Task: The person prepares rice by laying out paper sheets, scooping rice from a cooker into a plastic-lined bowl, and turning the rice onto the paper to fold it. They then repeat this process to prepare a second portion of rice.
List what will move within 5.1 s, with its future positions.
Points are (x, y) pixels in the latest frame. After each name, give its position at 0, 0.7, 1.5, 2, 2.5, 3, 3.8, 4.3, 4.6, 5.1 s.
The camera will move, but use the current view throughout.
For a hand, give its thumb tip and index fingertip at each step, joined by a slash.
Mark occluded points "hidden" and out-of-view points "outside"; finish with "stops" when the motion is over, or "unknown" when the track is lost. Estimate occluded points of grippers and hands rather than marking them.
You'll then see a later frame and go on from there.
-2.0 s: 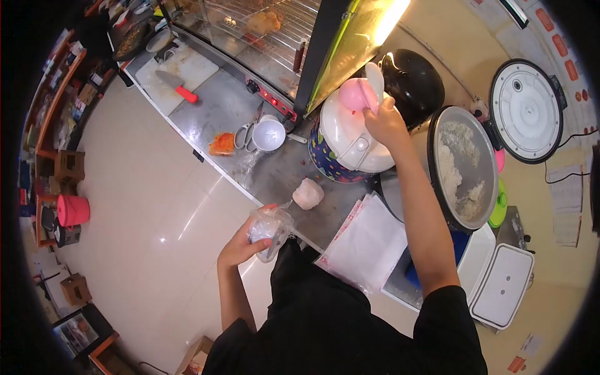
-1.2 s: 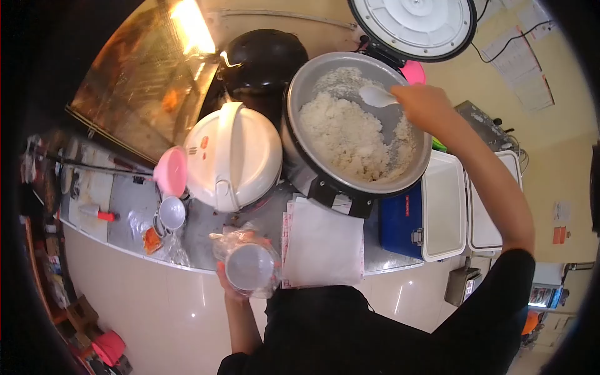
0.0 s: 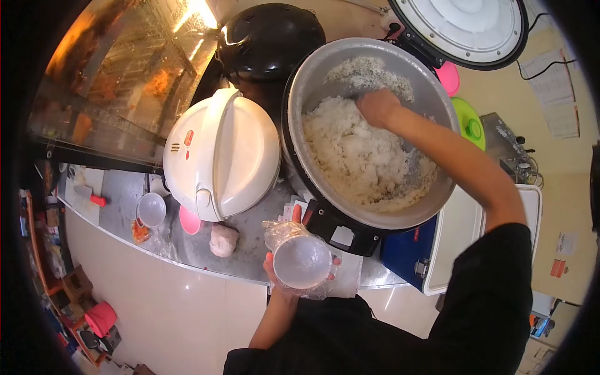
plastic-lined white bowl: (302, 262) (306, 264) (310, 267) (309, 271) (300, 271) (297, 271) (275, 260) (267, 264) stops
white rice paddle: hidden hidden (394, 192) (370, 138) (355, 120) (328, 121) (367, 173) (382, 166) (391, 162) (405, 155)
left hand: (258, 252)/(294, 211) (264, 256)/(300, 215) (267, 261)/(302, 223) (265, 264)/(306, 237) (257, 266)/(290, 237) (255, 270)/(285, 238) (236, 255)/(269, 220) (226, 254)/(264, 216) (231, 257)/(269, 217) (229, 255)/(263, 219)
right hand: (372, 113)/(371, 111) (402, 132)/(399, 130) (402, 188)/(405, 182) (391, 138)/(397, 136) (368, 136)/(375, 132) (342, 128)/(350, 124) (381, 169)/(384, 167) (408, 139)/(414, 136) (420, 158)/(419, 155) (423, 143)/(423, 142)

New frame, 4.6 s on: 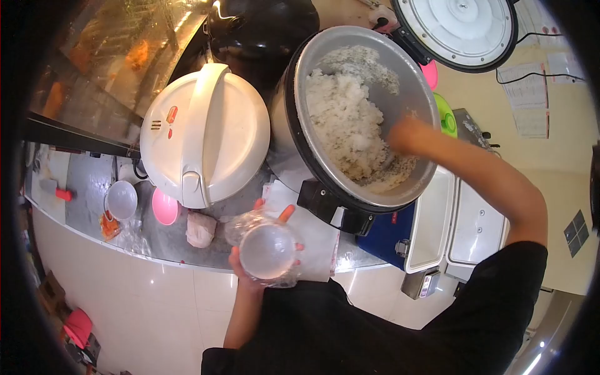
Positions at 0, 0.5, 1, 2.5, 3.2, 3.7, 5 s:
plastic-lined white bowl: (267, 250) (260, 250) (302, 254) (397, 113) (275, 152) (329, 156) (343, 91)
white rice paddle: (374, 148) (387, 142) hidden (417, 96) (353, 155) (406, 125) (367, 93)
molded portion of white rice: hidden hidden hidden (395, 124) (275, 151) (338, 160) (357, 84)
left hand: (227, 247)/(260, 201) (222, 246)/(252, 204) (264, 244)/(310, 216) (366, 66)/(411, 78) (216, 119)/(290, 108) (260, 130)/(328, 111) (310, 37)/(363, 46)
right hand: (403, 146)/(401, 142) (406, 132)/(405, 131) (383, 132)/(377, 133) (442, 109)/(434, 100) (366, 150)/(355, 152) (424, 127)/(411, 121) (392, 99)/(382, 91)

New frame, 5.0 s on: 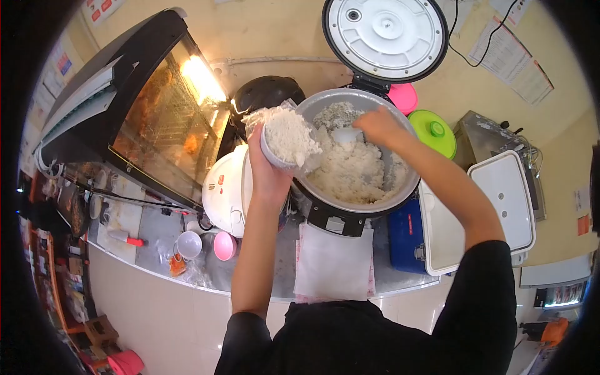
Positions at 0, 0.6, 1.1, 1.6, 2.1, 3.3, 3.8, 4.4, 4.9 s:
plastic-lined white bowl: (284, 142) (276, 153) (345, 133) (352, 136) (340, 135) (332, 137) (334, 132) (330, 130) (327, 121)
white rice paddle: (347, 135) (355, 178) (371, 161) (396, 134) (370, 150) (351, 136) (344, 138) (341, 127) (339, 117)
molded portion of white rice: (290, 136) (279, 148) (345, 117) (359, 131) (342, 129) (338, 138) (339, 129) (333, 130) (328, 118)
left hand: (257, 126)/(288, 116) (246, 142)/(277, 130) (325, 118)/(340, 113) (335, 111)/(359, 111) (333, 113)/(349, 113) (318, 112)/(341, 117) (315, 110)/(340, 112) (311, 104)/(332, 109) (296, 105)/(321, 99)
right hand: (366, 132)/(358, 129) (365, 169)/(358, 170) (385, 150)/(368, 127) (415, 144)/(405, 131) (388, 174)/(376, 161) (378, 157)/(362, 141) (373, 168)/(356, 150) (362, 146)/(349, 129) (357, 146)/(345, 125)

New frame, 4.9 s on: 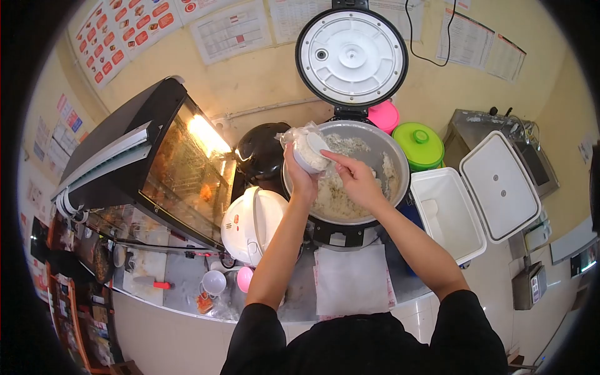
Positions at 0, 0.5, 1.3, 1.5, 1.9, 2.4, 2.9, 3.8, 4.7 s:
plastic-lined white bowl: (311, 152) (310, 164) (320, 302) (304, 317) (308, 326) (356, 286) (361, 284) (359, 287) (372, 307)
white rice paddle: (318, 146) (320, 165) (364, 290) (339, 297) (350, 293) (403, 290) (381, 280) (347, 276) (334, 286)
molded portion of white rice: (312, 150) (311, 160) (316, 302) (298, 317) (303, 326) hidden hidden hidden hidden
left hand: (284, 144)/(304, 136) (287, 156)/(309, 148) (300, 298)/(318, 289) (285, 315)/(300, 303) (288, 324)/(301, 313) (370, 289)/(362, 274) (373, 297)/(344, 268) (357, 313)/(330, 286) (377, 330)/(372, 293)
right hand: (337, 166)/(324, 152) (351, 184)/(329, 172) (378, 294)/(374, 284) (355, 294)/(347, 286) (363, 293)/(355, 286) (411, 295)/(405, 286) (386, 289)/(387, 281) (359, 291)/(361, 275) (367, 298)/(363, 285)

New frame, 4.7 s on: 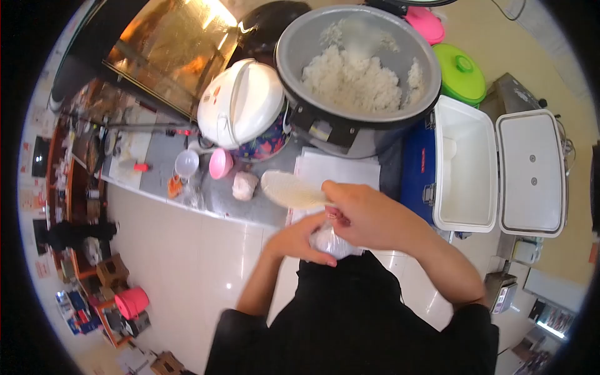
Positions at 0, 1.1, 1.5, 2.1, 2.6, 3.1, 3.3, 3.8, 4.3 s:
plastic-lined white bowl: (335, 238) (244, 191) (236, 192) (245, 89) (349, 41) (346, 38) (319, 31) (268, 37) (256, 37)
white rice paddle: (292, 191) hidden hidden (371, 92) (358, 22) (357, 34) (355, 42) (349, 72) (366, 102)
molded portion of white rice: hidden hidden hidden (367, 96) (353, 32) (347, 29) (322, 29) (270, 37) (258, 37)
left hand: (332, 270)/(345, 219) (218, 185)/(256, 175) (211, 188)/(246, 173) (207, 96)/(240, 87) (323, 21)/(356, 27) (322, 16)/(355, 23) (291, 11)/(322, 15) (241, 23)/(280, 18) (230, 30)/(266, 21)
right hand: (331, 223)/(332, 204) (366, 54)/(363, 52) (374, 81)/(368, 84) (382, 81)/(382, 83) (377, 15)/(384, 15) (369, 34)/(382, 45) (369, 36)/(386, 45) (364, 64)/(359, 66) (377, 92)/(367, 98)

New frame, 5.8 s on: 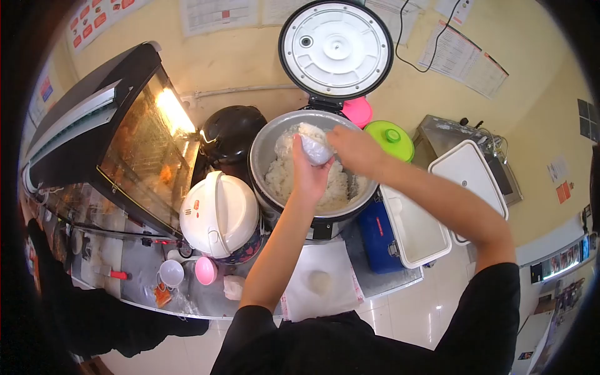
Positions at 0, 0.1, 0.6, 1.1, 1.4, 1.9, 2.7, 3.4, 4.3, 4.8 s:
plastic-lined white bowl: (316, 147) (313, 149) (310, 155) (303, 158) (294, 158) (290, 153) (308, 157) (290, 145) (256, 302) (258, 299)
white rice paddle: hidden (316, 138) (319, 143) (312, 160) (340, 135) (317, 149) (321, 166) (306, 150) hidden hidden
molded portion of white rice: (313, 134) (312, 139) (313, 151) (308, 153) (301, 157) (292, 149) (311, 153) (292, 141) (255, 302) (258, 299)
left hand: (295, 136)/(311, 132) (294, 138)/(312, 132) (291, 136)/(311, 139) (291, 135)/(305, 141) (285, 135)/(301, 143) (278, 136)/(296, 140) (290, 139)/(307, 136) (264, 132)/(285, 126) (241, 302)/(248, 292) (241, 298)/(239, 294)
right hand: (342, 152)/(332, 139) (342, 165)/(334, 155) (348, 156)/(335, 150) (336, 166)/(322, 163) (359, 149)/(346, 143) (342, 165)/(327, 158) (344, 173)/(329, 165) (331, 171)/(316, 161) (278, 289)/(273, 289) (280, 291)/(277, 290)

